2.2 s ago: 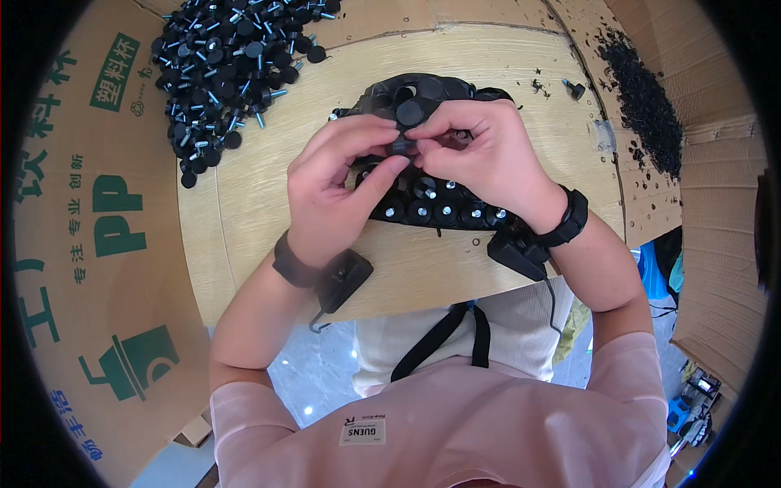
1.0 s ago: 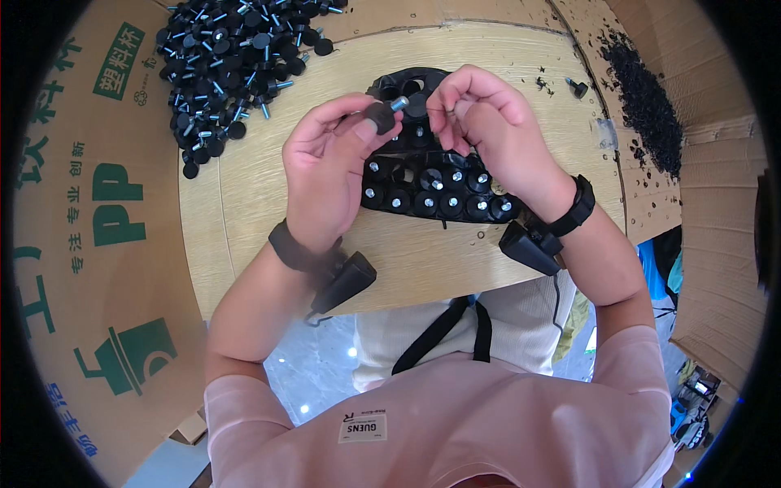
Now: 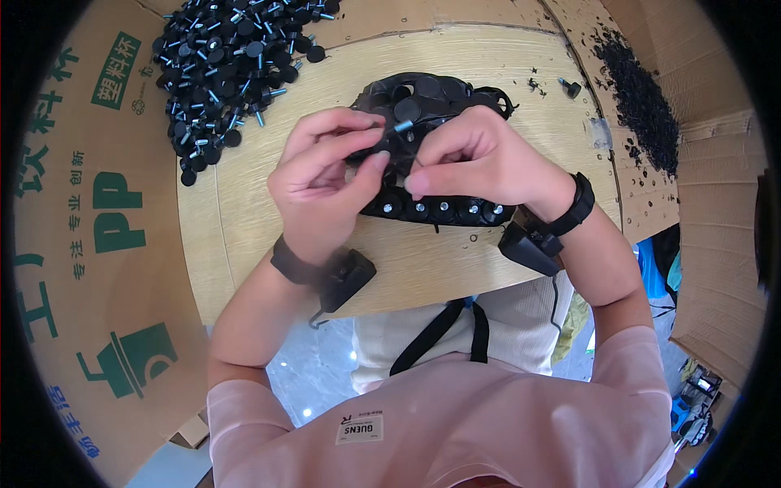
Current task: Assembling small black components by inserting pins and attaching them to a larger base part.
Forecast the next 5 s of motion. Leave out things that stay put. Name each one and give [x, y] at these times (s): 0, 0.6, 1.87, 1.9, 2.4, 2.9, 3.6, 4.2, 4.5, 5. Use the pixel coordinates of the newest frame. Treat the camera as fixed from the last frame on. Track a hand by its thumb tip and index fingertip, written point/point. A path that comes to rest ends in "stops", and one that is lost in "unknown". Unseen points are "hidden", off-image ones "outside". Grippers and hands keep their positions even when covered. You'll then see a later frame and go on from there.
black round knob with threaded metal pin: [393, 132] [395, 130] [390, 128] [392, 127] [410, 144] [398, 135] [400, 141] outside stops
thin black rubber strip: [415, 161] hidden [443, 75] [437, 78] [424, 122] [414, 112] [465, 59] hidden hidden hidden
left hand: [378, 160]/[376, 133] [379, 156]/[378, 127] [373, 147]/[368, 108] [372, 145]/[368, 107] [371, 140]/[374, 103] [396, 161]/[383, 120] [376, 140]/[366, 108] [267, 73]/[253, 48] [317, 98]/[319, 84] [369, 129]/[375, 117]
right hand: [408, 180]/[424, 190] [425, 144]/[452, 150] [450, 107]/[436, 76] [431, 135]/[413, 90] [417, 153]/[415, 140] [412, 140]/[413, 129] [473, 50]/[458, 58] [568, 138]/[561, 126] [634, 98]/[640, 99] [623, 79]/[630, 58]

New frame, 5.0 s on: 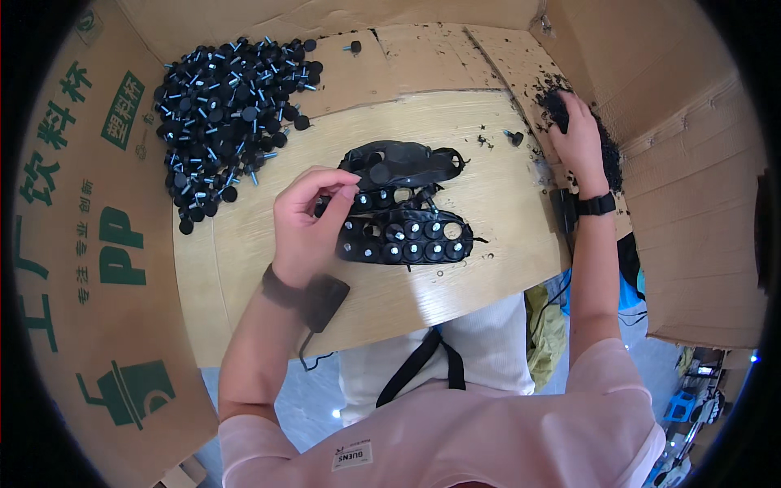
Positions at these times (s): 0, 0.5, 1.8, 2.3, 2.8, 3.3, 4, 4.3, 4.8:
black round knob with threaded metal pin: hidden hidden [369, 185] [369, 197] [379, 208] [383, 202] [377, 186] [402, 217] [365, 180]
left hand: [350, 189]/[355, 179] [381, 206]/[387, 195] [368, 206]/[363, 186] [356, 184]/[359, 177] [371, 196]/[371, 193] [385, 220]/[387, 189] [372, 200]/[362, 173] [397, 232]/[395, 207] [362, 197]/[354, 170]
right hand: [560, 118]/[565, 98] [501, 130]/[497, 117] [394, 186]/[388, 195] [403, 181]/[402, 153] [395, 209]/[394, 201] [406, 190]/[403, 196] [428, 202]/[419, 201] [416, 175]/[408, 171] [442, 158]/[444, 165]

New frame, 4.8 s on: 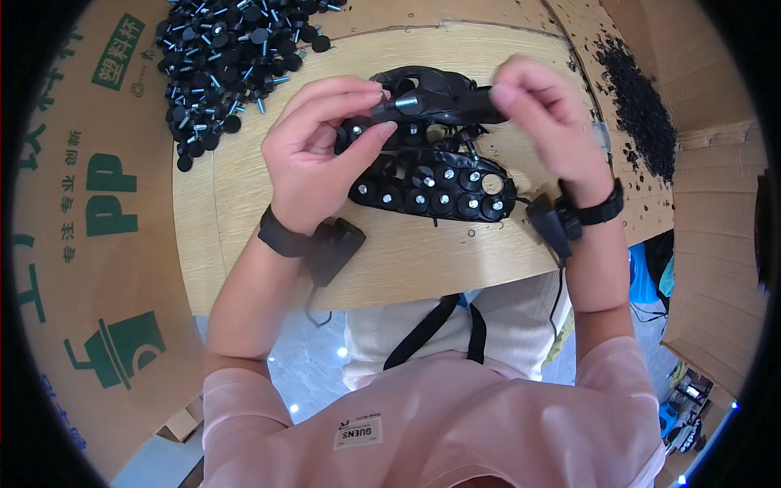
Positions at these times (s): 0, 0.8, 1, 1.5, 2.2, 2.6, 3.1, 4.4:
black round knob with threaded metal pin: [390, 110] [401, 129] [405, 115] [401, 159] hidden hidden hidden hidden
left hand: [385, 131]/[377, 95] [391, 155]/[391, 112] [397, 146]/[393, 102] [403, 172]/[395, 147] [345, 92]/[346, 72] [373, 123]/[378, 107] [396, 149]/[404, 136] [412, 170]/[407, 119]
right hand: [493, 95]/[493, 104] [450, 119]/[451, 110] [427, 166]/[427, 162] [497, 76]/[499, 68] [645, 90]/[645, 50] [681, 100]/[681, 64] [476, 153]/[490, 152] [428, 158]/[423, 138]

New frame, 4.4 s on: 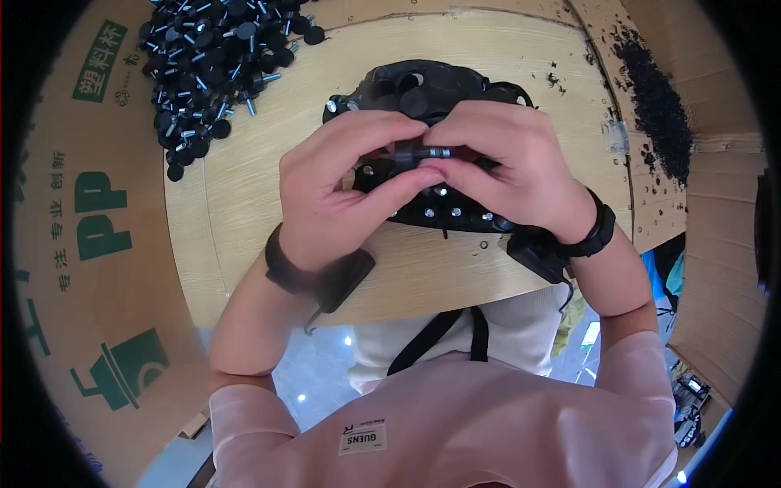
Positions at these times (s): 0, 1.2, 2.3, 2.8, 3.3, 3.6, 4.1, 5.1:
black round knob with threaded metal pin: [415, 154] [424, 155] [448, 175] [435, 154] [428, 161] [419, 134] [429, 146] [433, 157]
left hand: [419, 179]/[413, 124] [413, 183]/[411, 132] [427, 194]/[438, 157] [413, 173]/[427, 159] [410, 169]/[424, 173] [408, 162]/[411, 135] [409, 154]/[406, 115] [430, 175]/[422, 128]
right hand: [437, 167]/[432, 145] [456, 142]/[448, 150] [465, 164]/[466, 154] [465, 166]/[451, 155] [452, 155]/[438, 156] [466, 144]/[453, 147] [462, 147]/[448, 120] [457, 159]/[457, 144]

